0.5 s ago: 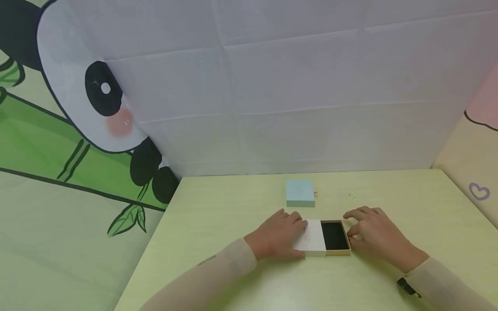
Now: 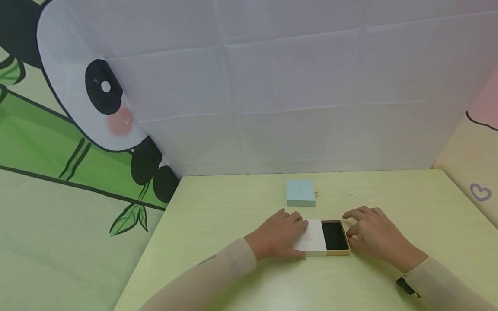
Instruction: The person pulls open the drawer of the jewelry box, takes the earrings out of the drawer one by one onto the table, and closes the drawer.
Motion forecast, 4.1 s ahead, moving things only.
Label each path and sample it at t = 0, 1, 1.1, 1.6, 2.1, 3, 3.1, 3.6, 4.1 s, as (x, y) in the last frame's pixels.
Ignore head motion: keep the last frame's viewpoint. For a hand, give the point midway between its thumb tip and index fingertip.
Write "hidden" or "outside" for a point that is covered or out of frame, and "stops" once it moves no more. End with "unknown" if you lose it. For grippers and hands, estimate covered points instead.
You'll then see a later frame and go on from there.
right hand: (341, 239) (338, 245) (337, 245) (337, 244) (334, 241) (328, 239) (327, 239) (324, 239) (317, 238)

